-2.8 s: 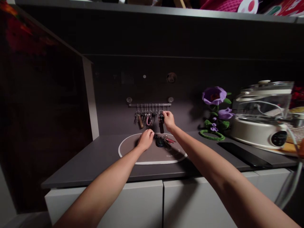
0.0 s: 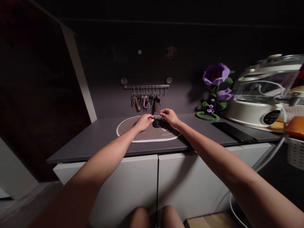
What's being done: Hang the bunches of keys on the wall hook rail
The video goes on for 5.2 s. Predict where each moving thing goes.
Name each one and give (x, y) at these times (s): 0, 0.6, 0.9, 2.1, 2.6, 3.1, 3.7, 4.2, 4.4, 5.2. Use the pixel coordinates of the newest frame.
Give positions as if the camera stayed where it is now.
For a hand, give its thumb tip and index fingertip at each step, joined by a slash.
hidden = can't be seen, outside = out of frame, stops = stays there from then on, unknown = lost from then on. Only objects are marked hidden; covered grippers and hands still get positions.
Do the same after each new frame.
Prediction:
key bunch with black and green fob: (158, 123) (159, 123) (158, 122) (151, 114) (153, 115) (160, 116) (164, 112) (164, 100) (163, 100) (161, 101)
left hand: (153, 120)/(154, 119) (159, 127)/(157, 123) (154, 121)/(154, 123) (142, 110)/(146, 112) (145, 112)/(149, 113) (154, 118)/(154, 121) (153, 116)/(153, 118) (151, 114)/(152, 118) stops
right hand: (160, 114)/(160, 114) (163, 117)/(161, 117) (163, 117)/(161, 117) (157, 117)/(157, 117) (162, 110)/(162, 111) (165, 108)/(164, 109) (169, 102)/(168, 104) (166, 89)/(166, 93) (165, 89)/(165, 91) (164, 93)/(163, 95)

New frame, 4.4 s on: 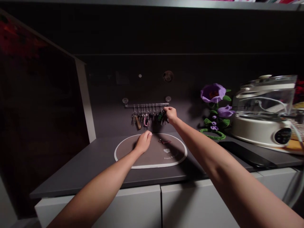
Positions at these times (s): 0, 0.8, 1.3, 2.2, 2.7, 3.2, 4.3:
keys with red tag: (163, 141) (163, 141) (163, 141) (163, 141) (160, 140) (158, 139) (163, 133)
left hand: (151, 133)/(152, 138) (150, 133)/(151, 137) (151, 135)/(153, 137) (154, 139)/(156, 138) (154, 140)/(156, 139) (153, 138)/(156, 138) (154, 137)/(156, 137)
right hand: (164, 107)/(164, 110) (164, 111)/(163, 113) (164, 115)/(164, 112) (163, 139)/(161, 139) (161, 140)/(161, 140) (159, 136)/(160, 138) (165, 127)/(165, 128)

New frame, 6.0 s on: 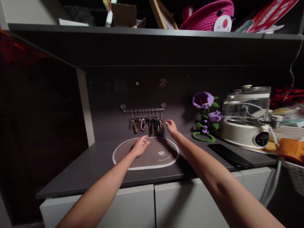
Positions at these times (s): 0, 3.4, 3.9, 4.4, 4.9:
key bunch with brown leather fob: (152, 126) (140, 148) (141, 152) stops
key bunch with black and green fob: (157, 124) (147, 140) (148, 147) stops
keys with red tag: (162, 124) (152, 134) (161, 140) (164, 140) (166, 140)
key bunch with tan fob: (135, 126) (133, 140) (130, 149) hidden hidden
key bunch with pink carabiner: (143, 125) (136, 141) (135, 149) stops
left hand: (149, 142)/(149, 137) (132, 132)/(136, 134) (126, 150)/(132, 143) (132, 152)/(134, 147) (138, 142)/(136, 142)
right hand: (166, 122)/(166, 120) (150, 131)/(151, 133) (160, 141)/(161, 141) (153, 149)/(149, 143) (146, 146)/(145, 148)

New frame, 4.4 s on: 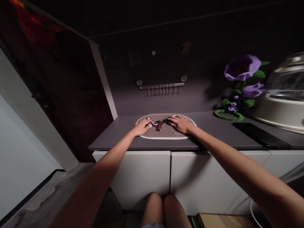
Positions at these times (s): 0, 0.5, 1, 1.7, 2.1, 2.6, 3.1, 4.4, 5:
small bunch of silver keys: hidden hidden hidden hidden (143, 121) (144, 121) (143, 119) (147, 114) (149, 103)
left hand: (152, 125)/(153, 122) (158, 117)/(155, 117) (142, 111)/(142, 124) (147, 105)/(145, 108) (145, 114)/(146, 115) (144, 118)/(145, 119) (141, 115)/(144, 116) (145, 109)/(147, 109) (145, 110)/(146, 111)
right hand: (171, 124)/(167, 119) (165, 121)/(164, 123) (175, 109)/(175, 124) (154, 105)/(156, 109) (151, 114)/(151, 115) (151, 117)/(151, 117) (151, 117)/(151, 117) (148, 111)/(149, 112) (150, 100)/(151, 102)

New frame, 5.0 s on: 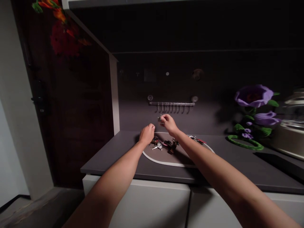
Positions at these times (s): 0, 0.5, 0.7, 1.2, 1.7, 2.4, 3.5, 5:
small bunch of silver keys: (161, 120) (157, 113) (157, 113) (158, 115) stops
small bunch with black-headed key: (156, 140) (156, 140) (156, 140) (156, 140) (156, 140) (156, 140) (154, 139) (157, 134)
left hand: (154, 127)/(154, 128) (153, 127)/(154, 129) (153, 128)/(154, 129) (153, 127)/(153, 129) (152, 127)/(153, 129) (154, 134)/(154, 134) (154, 138)/(154, 139) (158, 129)/(157, 128)
right hand: (161, 117)/(162, 118) (160, 109)/(160, 109) (159, 109)/(159, 109) (158, 111)/(158, 113) (158, 114)/(157, 114) (163, 128)/(162, 128) (161, 135)/(159, 135) (159, 130)/(158, 131)

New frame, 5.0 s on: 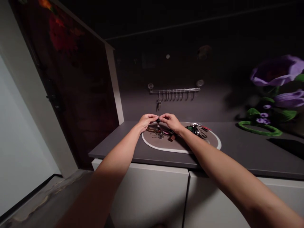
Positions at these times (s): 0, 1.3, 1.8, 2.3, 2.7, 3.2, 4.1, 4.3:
small bunch with black-headed key: (158, 122) (163, 103) stops
left hand: (159, 117)/(158, 117) (159, 121)/(159, 123) (157, 120)/(159, 122) (157, 120)/(158, 122) (160, 124)/(161, 125) (160, 133)/(163, 131) (158, 121)/(158, 121) (157, 119)/(157, 120)
right hand: (159, 118)/(160, 119) (165, 97)/(164, 99) (166, 100)/(165, 101) unknown

